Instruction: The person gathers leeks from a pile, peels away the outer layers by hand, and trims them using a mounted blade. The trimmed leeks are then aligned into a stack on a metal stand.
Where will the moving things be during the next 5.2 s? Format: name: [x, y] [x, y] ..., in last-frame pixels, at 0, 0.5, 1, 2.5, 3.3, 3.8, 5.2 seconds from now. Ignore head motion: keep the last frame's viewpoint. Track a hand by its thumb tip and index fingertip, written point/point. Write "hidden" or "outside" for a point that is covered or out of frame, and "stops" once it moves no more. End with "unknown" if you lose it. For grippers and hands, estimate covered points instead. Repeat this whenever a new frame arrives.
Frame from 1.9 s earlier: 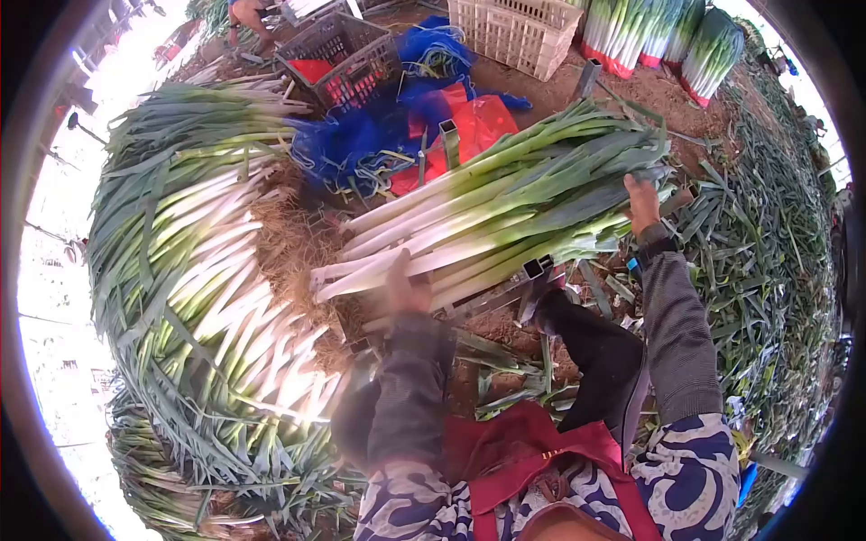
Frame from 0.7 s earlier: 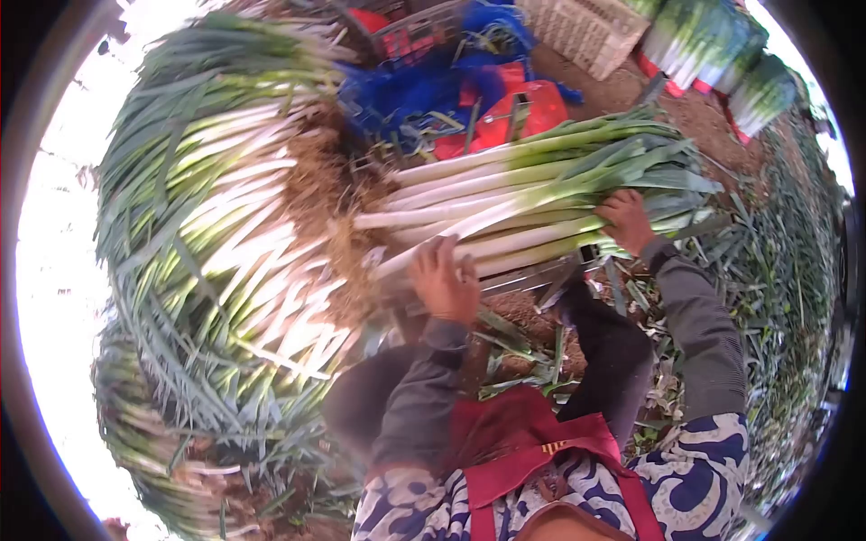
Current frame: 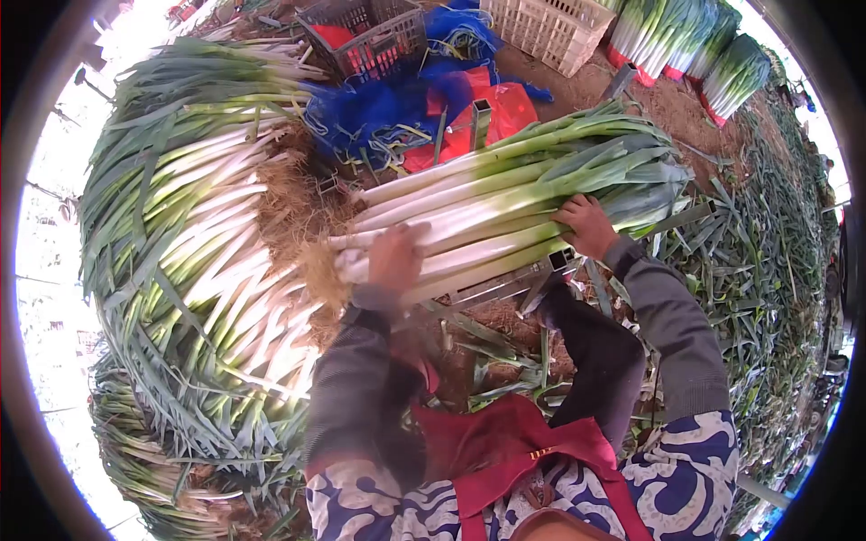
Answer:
long white-stemmed leeks: [494, 223] [503, 250] [527, 210] [517, 252] [511, 260] [493, 266] [493, 266]
left hand: [419, 246]/[424, 225] [425, 276]/[432, 250] [402, 256]/[407, 239] [486, 276]/[479, 244] [434, 299]/[426, 282] [442, 303]/[425, 283] [399, 270]/[394, 258]
right hand: [564, 239]/[556, 219] [586, 235]/[574, 221] [662, 194]/[650, 174] [604, 238]/[597, 219] [576, 259]/[570, 230] [564, 208]/[557, 188] [550, 217]/[535, 193]

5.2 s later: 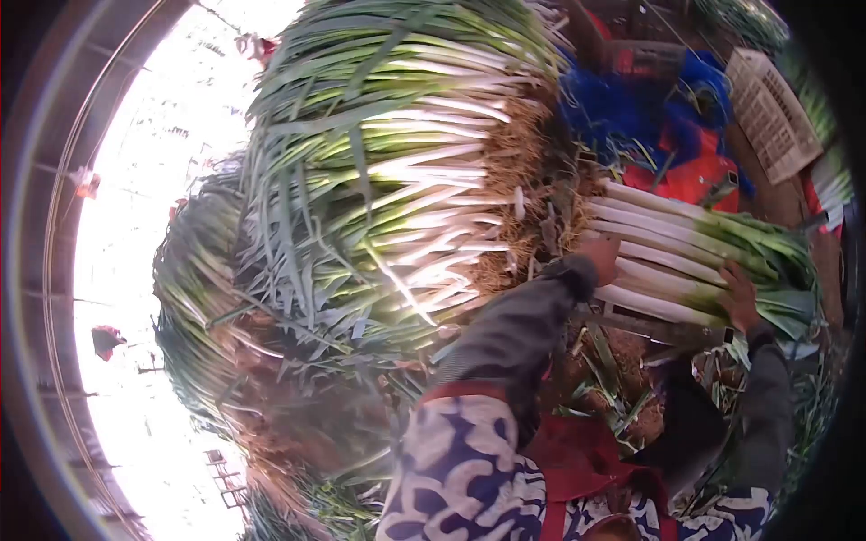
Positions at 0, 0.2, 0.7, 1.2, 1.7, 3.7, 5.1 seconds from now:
pair of leeks with roots: [386, 203] [386, 203] [386, 203] [394, 170] [268, 249] hidden outside
left hand: [608, 265]/[608, 253] [494, 242]/[481, 215] [432, 175]/[432, 145] [428, 186]/[428, 166] [285, 208]/[274, 189] unknown
right hand: [725, 298]/[725, 272] [722, 305]/[719, 290] [720, 305]/[723, 285] [716, 307]/[720, 289] [723, 295]/[729, 280] [735, 503]/[745, 471] [772, 485]/[778, 468]

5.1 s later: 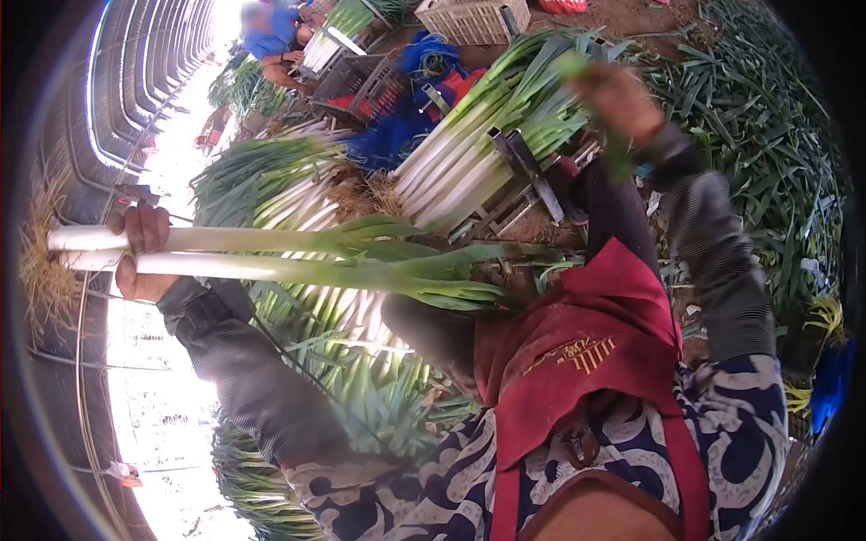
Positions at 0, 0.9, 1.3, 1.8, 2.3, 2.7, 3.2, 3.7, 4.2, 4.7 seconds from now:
pair of leeks with roots: [298, 254] [298, 266] [298, 263] [303, 274] [310, 268] [302, 270] [332, 223] [393, 161] [329, 185] [302, 173]
left hand: [125, 263]/[119, 230] [114, 283]/[106, 241] [121, 282]/[111, 243] [130, 282]/[121, 252] [139, 289]/[123, 252] [142, 299]/[124, 250] [195, 213]/[184, 178] [254, 138]/[242, 96] [160, 178]/[142, 129] [124, 96]/[128, 57]
right hand: [575, 86]/[570, 82] [487, 278]/[482, 257] [483, 258]/[460, 251] [453, 292]/[442, 284] [667, 95]/[668, 79] [428, 214]/[412, 196] [439, 199]/[442, 208] [519, 125]/[521, 129] [699, 141]/[709, 145] [399, 262]/[373, 159]

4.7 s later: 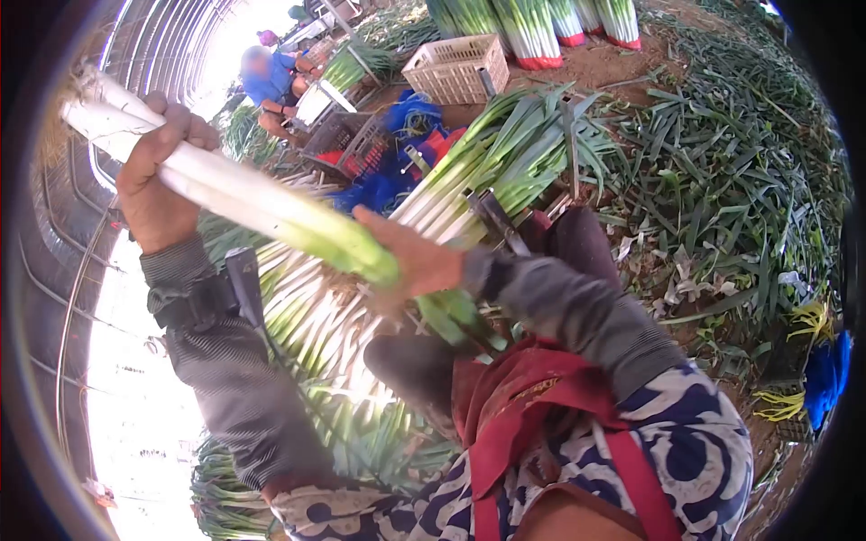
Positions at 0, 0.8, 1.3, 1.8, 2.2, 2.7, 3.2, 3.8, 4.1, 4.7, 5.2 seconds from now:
pair of leeks with roots: [298, 223] [413, 137] [460, 197] [454, 193] [447, 202] stops
bunch of three leafy leeks: hidden hidden hidden hidden hidden hidden [288, 344] [288, 344] [292, 329] [323, 378] [306, 344]
left hand: [166, 135]/[167, 99] [336, 196]/[341, 186] [394, 233]/[402, 227] [386, 237]/[374, 236] [383, 248]/[379, 242] [405, 249]/[381, 245] [402, 242]/[383, 242] [324, 336]/[306, 331] [320, 341]/[314, 337] [350, 384]/[347, 379] [330, 352]/[323, 343]
right hand: [378, 304]/[358, 215] [450, 92]/[428, 80] [487, 162]/[474, 155] [468, 159]/[454, 153] [467, 165]/[456, 155] [469, 175]/[456, 162] [466, 172]/[457, 160] [449, 204]/[445, 196] stops

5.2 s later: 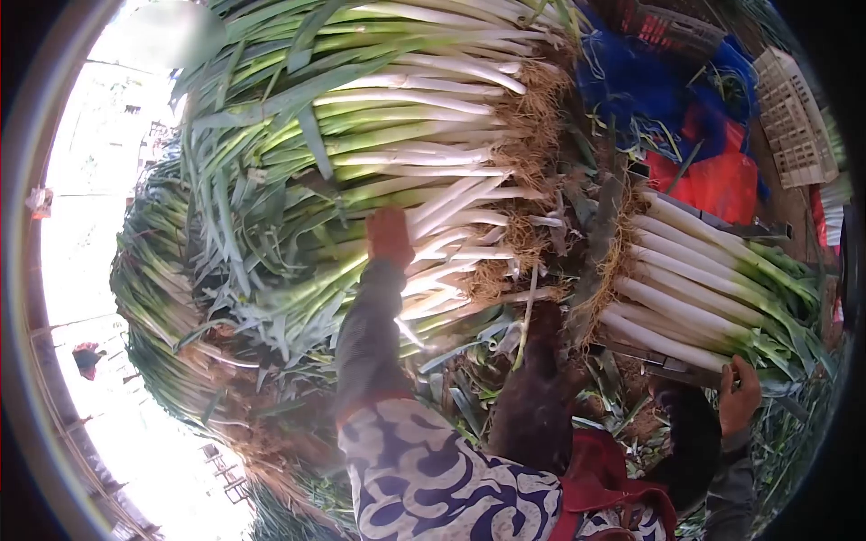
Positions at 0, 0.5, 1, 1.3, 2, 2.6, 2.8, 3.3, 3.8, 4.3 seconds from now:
bunch of three leafy leeks: [379, 246] [393, 242] [367, 382] outside hidden hidden hidden hidden hidden hidden
left hand: [400, 234]/[401, 212] [418, 245]/[413, 220] [408, 334]/[395, 299] [287, 452]/[248, 416] unknown
right hand: [731, 369]/[739, 359] [730, 369]/[739, 360] [727, 368]/[736, 365] [724, 398]/[735, 387] outside unknown

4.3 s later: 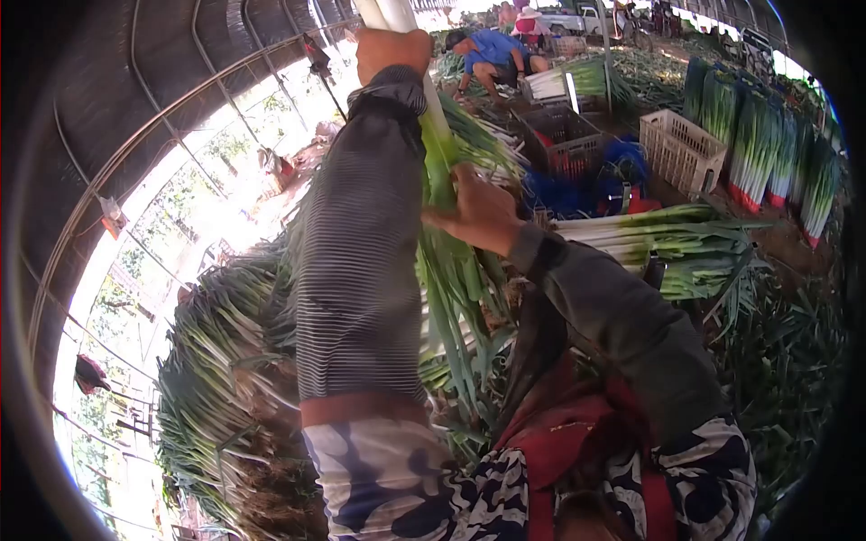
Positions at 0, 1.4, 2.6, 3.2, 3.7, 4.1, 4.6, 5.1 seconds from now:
bunch of three leafy leeks: [440, 169] [463, 173] [436, 163] [416, 160] [398, 190] [420, 184] [404, 161] [438, 167]
left hand: [418, 38]/[394, 45] [444, 66]/[398, 65] [407, 59]/[392, 67] [367, 50]/[375, 41] [337, 77]/[347, 56] [377, 99]/[372, 90] [379, 71]/[361, 71] [398, 57]/[378, 59]
right hand: [425, 212]/[455, 179] [478, 222]/[481, 215] [521, 250]/[525, 244] [499, 262]/[477, 266] [489, 272]/[480, 270] [521, 229]/[521, 238] unknown

